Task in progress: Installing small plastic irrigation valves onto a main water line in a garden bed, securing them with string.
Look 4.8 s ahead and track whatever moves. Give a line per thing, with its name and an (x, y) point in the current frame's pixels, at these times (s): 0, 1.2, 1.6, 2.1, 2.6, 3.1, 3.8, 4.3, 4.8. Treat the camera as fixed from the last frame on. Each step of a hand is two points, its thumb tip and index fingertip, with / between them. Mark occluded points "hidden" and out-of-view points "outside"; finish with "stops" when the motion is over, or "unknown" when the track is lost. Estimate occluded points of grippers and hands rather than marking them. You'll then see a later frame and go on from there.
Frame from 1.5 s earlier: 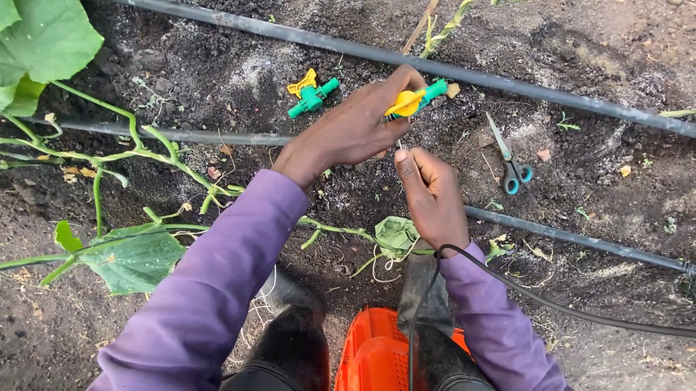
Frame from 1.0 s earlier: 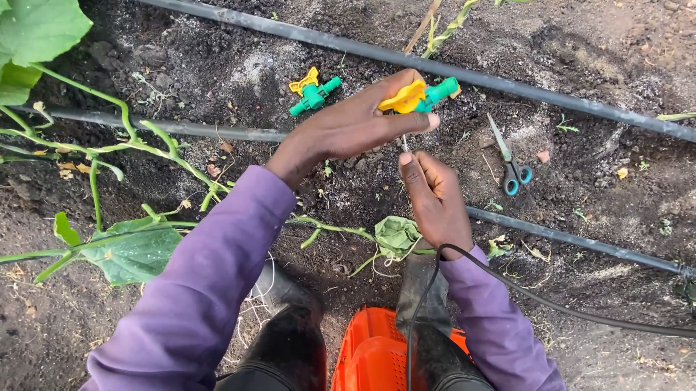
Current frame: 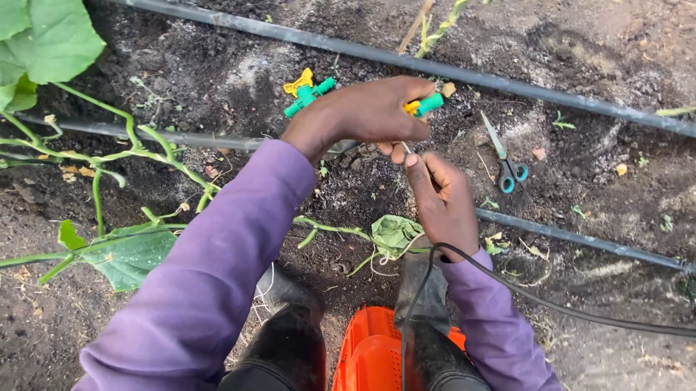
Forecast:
green valve with yellow handle: (422, 105) (425, 93) (407, 91) (396, 116) (396, 121) (402, 139) (404, 156) (395, 170) (391, 166)
white string: (408, 150) (406, 166) (393, 158) (388, 158) (399, 163) (396, 173) (394, 176) (401, 215) (408, 193)
left hand: (428, 130)/(432, 79) (430, 108)/(436, 72) (419, 107)/(428, 95) (417, 99)/(407, 80) (392, 107)/(412, 121) (378, 149)/(407, 127) (383, 169)/(399, 160) (363, 168)/(399, 119) (362, 175)/(384, 113)
right hand: (410, 159)/(413, 188) (396, 153)/(410, 184) (393, 159)/(399, 193) (389, 179)/(399, 202) (400, 189)/(412, 207) (392, 198)/(396, 194) (394, 185)/(398, 194) (390, 145)/(393, 161) (389, 133)/(399, 154)

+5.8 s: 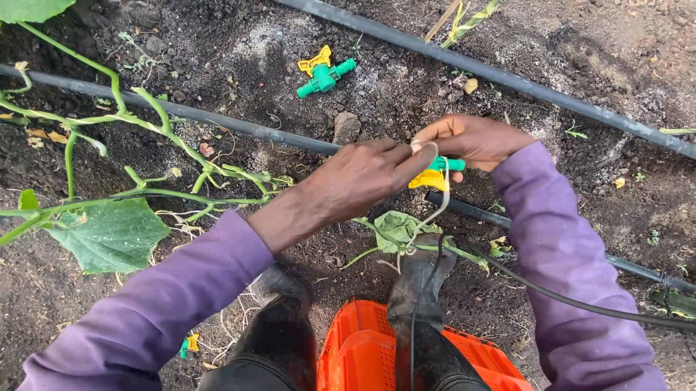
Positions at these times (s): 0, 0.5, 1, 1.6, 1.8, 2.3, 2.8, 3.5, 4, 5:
green valve with yellow handle: (434, 171) (439, 134) (429, 137) (438, 116) (437, 100) (434, 102) (418, 100) (421, 109) (426, 112) (424, 133)
white string: (446, 187) (439, 200) (349, 225) (357, 225) (358, 223) (426, 169) (406, 146) (411, 150) (412, 154) (409, 174)
black irrigation pipe: (212, 118) (210, 120) (210, 138) (215, 128) (217, 122) (210, 115) (210, 131) (219, 131) (220, 131) (201, 127)
left hand: (384, 165)/(422, 158) (403, 151)/(433, 109) (423, 160)/(420, 152) (445, 127)/(455, 114) (447, 122)/(444, 111) (443, 118)/(450, 107) (433, 106)/(424, 110) (440, 104)/(430, 117) (443, 108)/(432, 127) (429, 86)/(458, 126)
right hand: (421, 150)/(408, 153) (421, 151)/(411, 169) (415, 171)/(394, 180) (412, 148)/(399, 164) (413, 141)/(410, 166) (413, 154)/(410, 185) (410, 158)/(406, 195) (410, 160)/(421, 203) (407, 167)/(420, 209) (422, 130)/(436, 131)

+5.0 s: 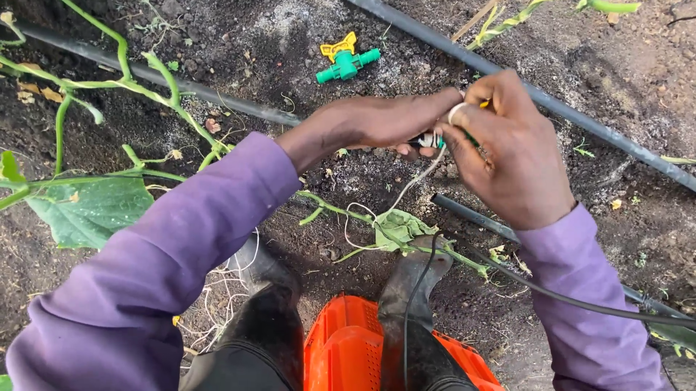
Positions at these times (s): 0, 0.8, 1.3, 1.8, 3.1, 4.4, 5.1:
green valve with yellow handle: (446, 133) (454, 133) (447, 143) (449, 144) (458, 159) (463, 122) (451, 61)
white string: (424, 173) (429, 172) (432, 173) (433, 174) (450, 163) (373, 151) (444, 124)
black irrigation pipe: (217, 98) (221, 99) (225, 103) (227, 104) (233, 90) (236, 97) (239, 94)
left hand: (465, 83)/(478, 130) (438, 151)/(469, 101) (432, 146)/(470, 130) (433, 153)/(452, 151) (418, 167)/(439, 131) (457, 143)/(465, 135) (463, 93)/(456, 87)
right hand: (443, 130)/(457, 133) (449, 124)/(454, 118) (443, 124)/(455, 125) (445, 126)/(456, 124) (442, 120)/(446, 121) (424, 128)/(431, 111) (474, 154)/(474, 149)

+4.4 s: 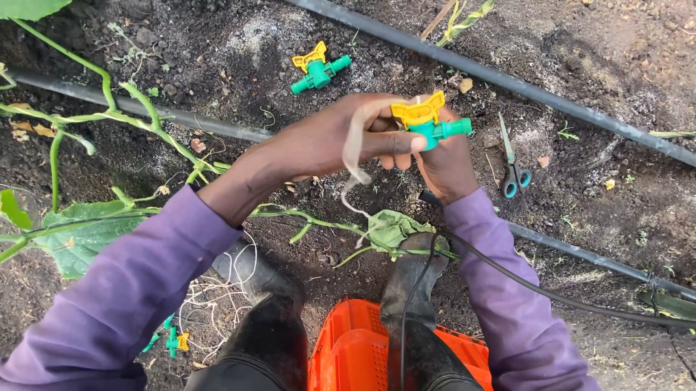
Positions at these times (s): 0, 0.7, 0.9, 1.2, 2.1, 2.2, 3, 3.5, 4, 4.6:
green valve with yellow handle: (428, 125) (411, 65) (402, 60) (406, 77) (433, 92) (440, 106) (441, 91) (433, 88) (425, 78) (426, 53)
white string: (353, 157) (415, 127) (407, 127) (413, 132) (409, 140) (407, 155) (422, 148) (425, 142) (442, 144) (453, 165)
black irrigation pipe: (202, 123) (207, 119) (206, 121) (207, 123) (208, 115) (209, 109) (203, 96) (204, 99) (206, 106) (208, 107)
left hand: (422, 147)/(434, 136) (425, 96)/(420, 90) (421, 84)/(409, 81) (420, 107)/(414, 86) (440, 115)/(447, 100) (467, 127)/(451, 101) (450, 109)/(458, 79) (445, 102)/(451, 81) (445, 96)/(449, 66) (457, 68)/(434, 78)
right hand: (400, 130)/(407, 113) (447, 153)/(446, 148) (466, 180)/(459, 187) (502, 167)/(470, 181) (498, 140)/(490, 191) (498, 136)/(480, 192) (487, 130)/(472, 188) (497, 135)/(482, 197) (507, 178)/(482, 176) (488, 232)/(475, 264)

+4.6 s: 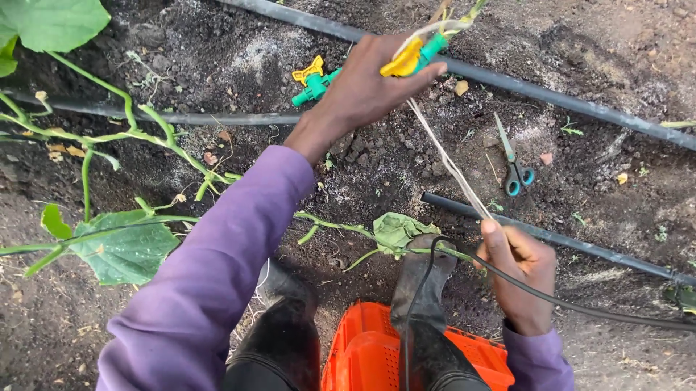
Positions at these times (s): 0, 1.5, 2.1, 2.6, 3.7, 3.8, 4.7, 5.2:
green valve with yellow handle: (413, 56) (432, 72) (428, 90) (421, 90) (426, 117) (429, 119) stops
white string: (450, 163) (473, 186) (527, 140) (524, 165) (506, 149) (507, 145) (403, 107) (407, 101)
black irrigation pipe: (212, 119) (214, 104) (228, 113) (229, 126) (210, 122) (209, 121) (211, 120) (216, 117)
left hand: (443, 69)/(423, 80) (443, 95)/(448, 58) (461, 116)/(421, 109) (453, 105)/(425, 132) (392, 135)/(392, 120) (393, 138)/(393, 123) (401, 143)/(391, 134) (400, 141)/(397, 126)
right hand: (487, 227)/(476, 259) (530, 291)/(548, 269) (430, 140)/(420, 147) (406, 167)/(418, 193) (393, 162)/(401, 183) (393, 157)/(407, 178) (399, 81)/(424, 100) (402, 69)/(419, 89)

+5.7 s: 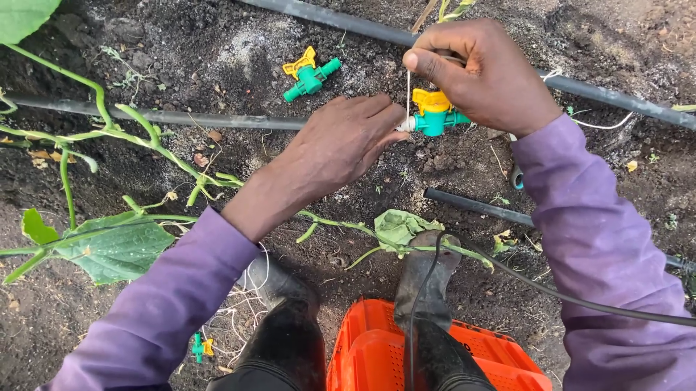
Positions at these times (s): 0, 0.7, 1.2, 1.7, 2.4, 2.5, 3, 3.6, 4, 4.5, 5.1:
green valve with yellow handle: (434, 116) (431, 96) (421, 85) (417, 91) (425, 98) (426, 104) (424, 131) (420, 133) (419, 133) (413, 141) (420, 150)
white string: (409, 96) (510, 159) (407, 142) (469, 166) (390, 203) (387, 223) (395, 178) (396, 110) (398, 114) (391, 116) (394, 119)
black irrigation pipe: (204, 119) (204, 121) (201, 127) (201, 127) (198, 122) (202, 124) (200, 123) (198, 123) (199, 127) (203, 130) (210, 134)
left hand: (405, 138)/(400, 123) (400, 127)/(398, 106) (392, 118)/(392, 104) (387, 118)/(382, 125) (403, 129)/(388, 122) (399, 127)/(387, 124) (389, 138)/(384, 138) (382, 136)/(385, 135) (405, 155)/(382, 147) (389, 155)/(377, 159) (399, 172)/(378, 166)
right hand: (400, 56)/(424, 80) (414, 148)/(412, 173) (410, 163)/(405, 184) (473, 73)/(451, 119) (390, 163)/(377, 191) (378, 177)/(372, 220) (338, 214)/(366, 250) outside/(403, 4) outside/(363, 22) (341, 19)/(351, 40) (333, 23)/(354, 45)

